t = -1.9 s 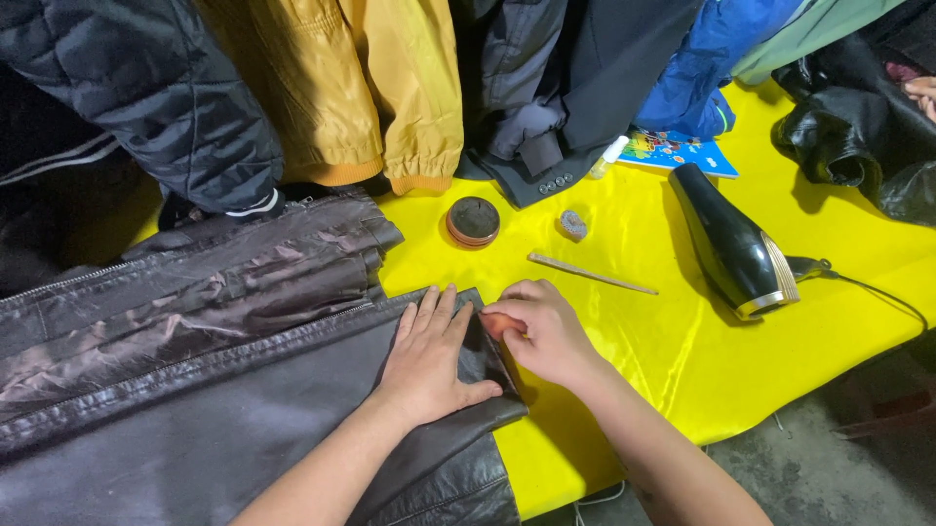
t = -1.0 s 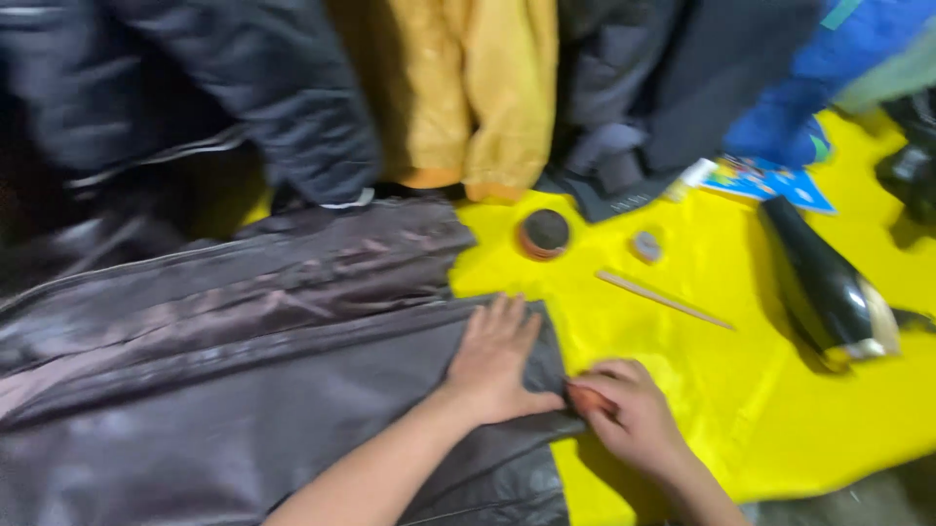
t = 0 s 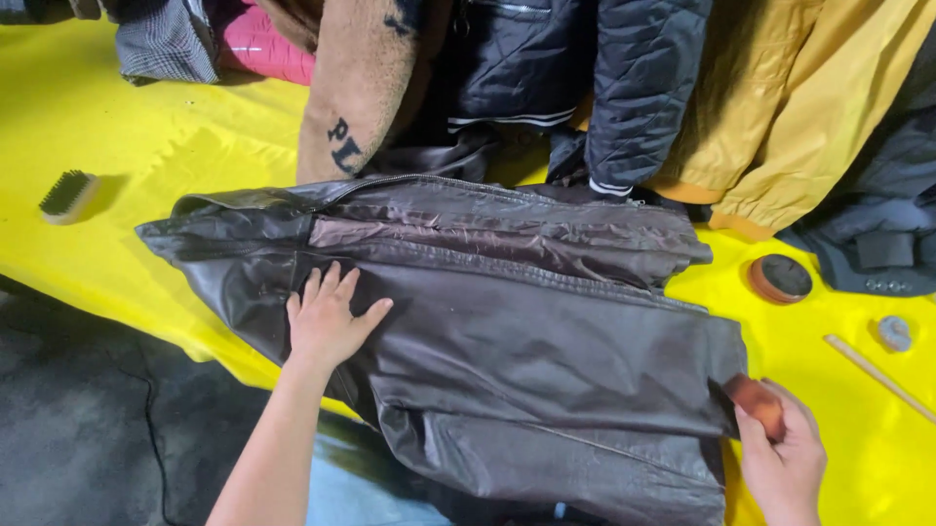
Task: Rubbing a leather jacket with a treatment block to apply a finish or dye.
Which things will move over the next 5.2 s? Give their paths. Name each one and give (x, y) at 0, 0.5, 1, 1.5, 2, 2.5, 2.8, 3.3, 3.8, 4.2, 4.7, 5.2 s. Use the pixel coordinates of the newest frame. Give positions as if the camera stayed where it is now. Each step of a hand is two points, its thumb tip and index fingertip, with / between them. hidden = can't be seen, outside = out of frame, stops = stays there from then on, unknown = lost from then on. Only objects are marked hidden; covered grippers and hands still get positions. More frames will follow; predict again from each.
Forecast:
dark brown leather jacket: (475, 333) (374, 301) (377, 290) (393, 301) (410, 299) (409, 303) (409, 301) (408, 301) (414, 294) (412, 297) (406, 297) (404, 298)
orange treatment sponge block: (755, 403) (624, 353) (651, 343) (655, 334) (630, 351) (636, 350) (627, 375) (625, 377) (635, 316) (624, 333) (621, 327) (619, 319)
left hand: (387, 298)/(352, 269) (300, 279)/(267, 251) (383, 295)/(372, 260) (612, 373)/(603, 324) (614, 378)/(606, 320) (613, 388)/(607, 319) (613, 396)/(606, 319) (612, 409)/(606, 318) (617, 395)/(602, 318) (615, 400)/(603, 321) (614, 407)/(603, 319) (615, 409)/(602, 319)
right hand: (742, 409)/(755, 390) (615, 361)/(614, 339) (642, 350)/(640, 334) (643, 342)/(649, 322) (628, 361)/(618, 334) (640, 356)/(617, 343) (635, 374)/(611, 359) (634, 378)/(611, 361) (641, 326)/(621, 300) (631, 336)/(610, 323) (629, 325)/(610, 315) (626, 322)/(607, 308)

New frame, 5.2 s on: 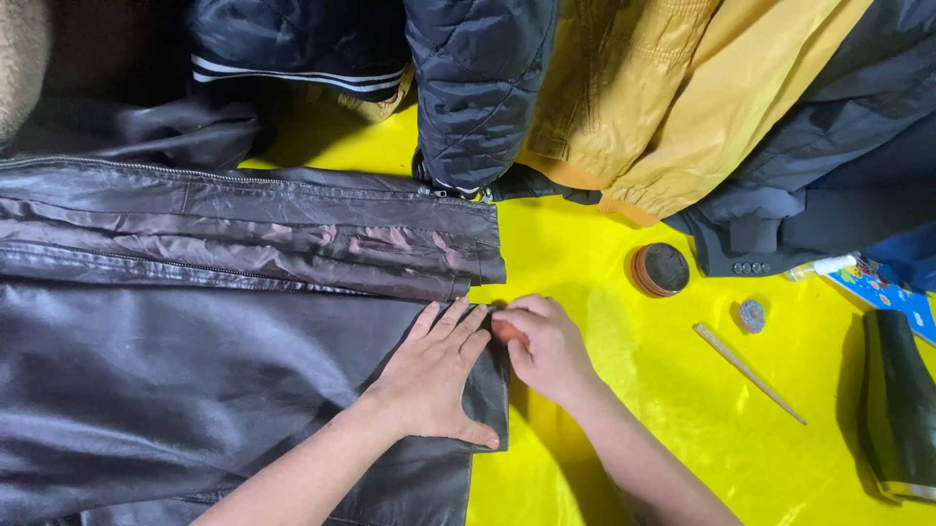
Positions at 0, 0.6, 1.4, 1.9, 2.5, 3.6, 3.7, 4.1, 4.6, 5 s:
dark brown leather jacket: (227, 342) (229, 342) (230, 342) (232, 341) (230, 347) (226, 343) (230, 342) (225, 348) (220, 344) (194, 346)
orange treatment sponge block: (507, 330) (514, 352) (542, 354) (541, 355) (526, 369) (507, 356) (510, 370) (510, 357) (514, 351) (507, 394)
left hand: (502, 444)/(489, 331) (502, 444)/(489, 333) (504, 436)/(492, 333) (503, 424)/(491, 335) (498, 382)/(497, 350) (499, 416)/(488, 330) stops
right hand: (514, 333)/(494, 317) (519, 358)/(499, 346) (541, 358)/(547, 322) (550, 347)/(545, 329) (533, 359)/(525, 350) (508, 354)/(496, 345) (508, 370)/(496, 364) (511, 367)/(501, 353) (512, 367)/(507, 343) (508, 401)/(497, 381)

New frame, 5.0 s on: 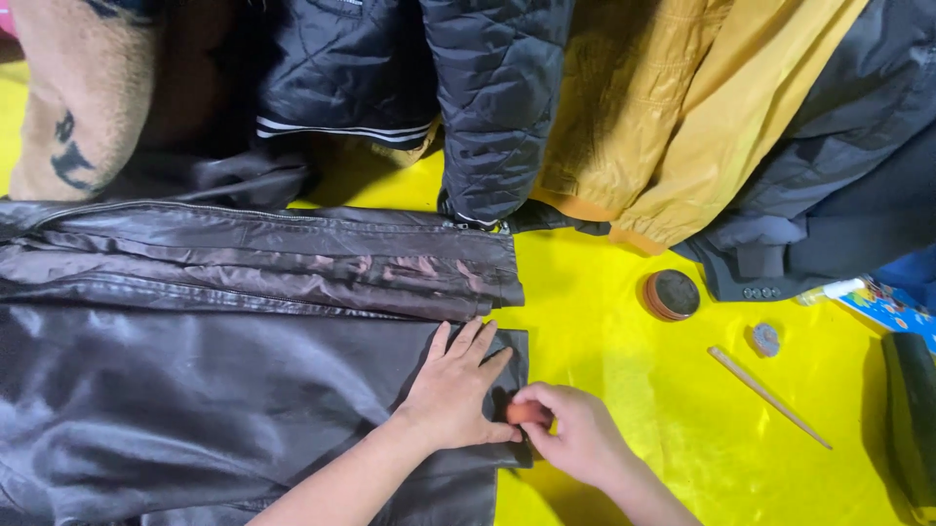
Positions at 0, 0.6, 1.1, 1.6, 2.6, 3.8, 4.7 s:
dark brown leather jacket: (246, 362) (251, 365) (259, 362) (276, 349) (263, 360) (265, 358) (257, 358)
orange treatment sponge block: (528, 413) (531, 413) (533, 414) (526, 396) (534, 354) (539, 431) (537, 395)
right hand: (529, 420)/(518, 400) (533, 419)/(523, 408) (534, 422)/(526, 408) (528, 402)/(519, 393) (533, 367)/(528, 353) (544, 437)/(530, 425) (537, 412)/(526, 394)

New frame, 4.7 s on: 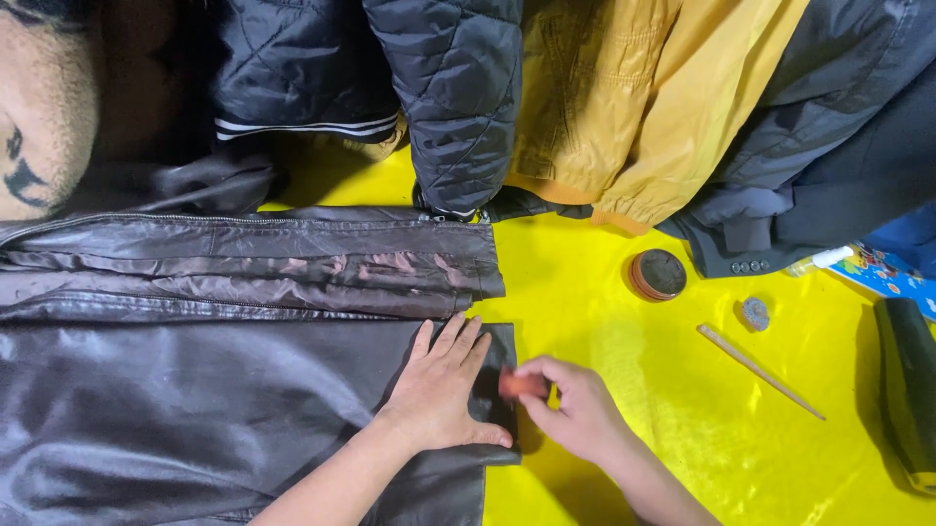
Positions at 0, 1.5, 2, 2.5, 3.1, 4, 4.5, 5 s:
orange treatment sponge block: (524, 386) (534, 352) (520, 400) (526, 367) (532, 359) (532, 372) (525, 402) (526, 416)
left hand: (517, 445)/(487, 338) (515, 443)/(497, 342) (497, 400)/(497, 344) stops
right hand: (525, 403)/(513, 385) (535, 367)/(524, 353) (525, 405)/(514, 402) (522, 383)/(526, 352) (521, 379)/(538, 335) (517, 381)/(507, 371) (517, 402)/(507, 399) (518, 423)/(507, 415)

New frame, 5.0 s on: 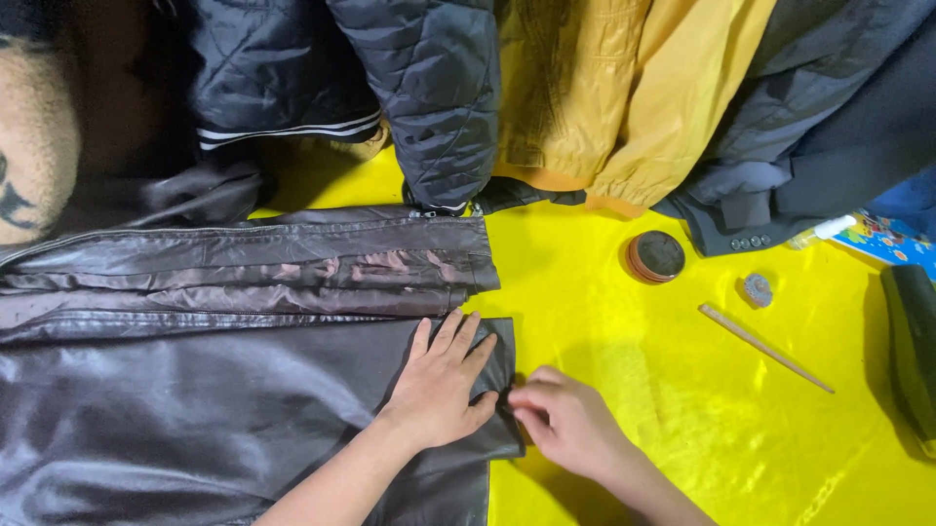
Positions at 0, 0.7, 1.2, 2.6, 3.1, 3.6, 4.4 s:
orange treatment sponge block: (526, 405) (529, 414) (527, 386) (528, 351) (533, 384) (522, 414) (533, 426)
right hand: (519, 412)/(508, 405) (522, 425)/(510, 409) (516, 401)/(510, 373) (521, 367)/(512, 346) (525, 396)/(516, 394) (518, 418)/(509, 418) (526, 429)/(514, 431)

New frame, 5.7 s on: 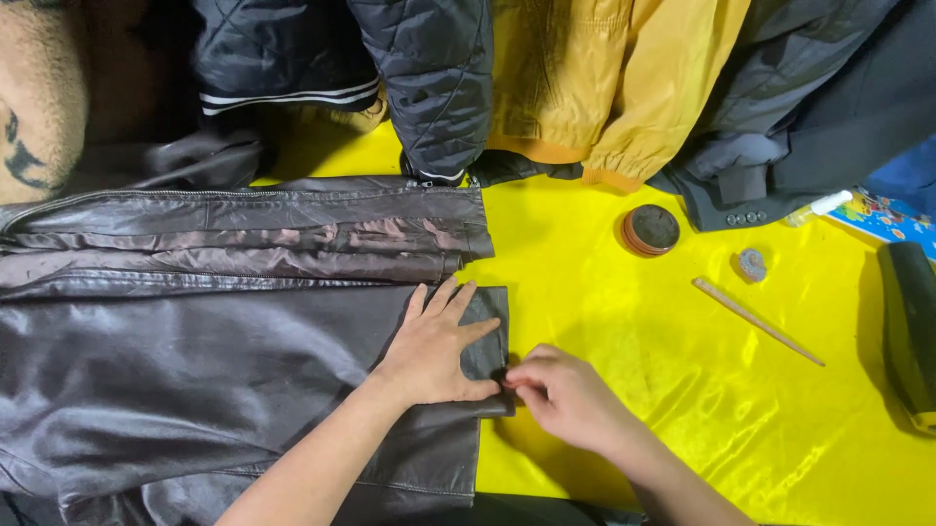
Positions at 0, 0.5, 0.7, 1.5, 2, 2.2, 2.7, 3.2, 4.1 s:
dark brown leather jacket: (231, 348) (232, 347) (233, 345) (234, 343) (226, 346) (223, 355) (245, 356) (237, 368) (238, 359)
orange treatment sponge block: (519, 384) (527, 391) (540, 354) (512, 349) (525, 383) (537, 380) (544, 384) stops
left hand: (500, 388)/(498, 324) (504, 392)/(499, 324) (505, 395)/(495, 315) (506, 395)/(489, 317) (504, 397)/(491, 313) (501, 379)/(490, 308) (201, 442)/(209, 425) (111, 494)/(86, 484) (181, 444)/(170, 403)
right hand: (518, 386)/(504, 380) (523, 396)/(510, 391) (532, 367)/(517, 354) (508, 353)/(496, 347) (519, 389)/(508, 384) (541, 381)/(536, 372) (558, 368)/(553, 357) (498, 407)/(487, 355) (568, 351)/(554, 328)

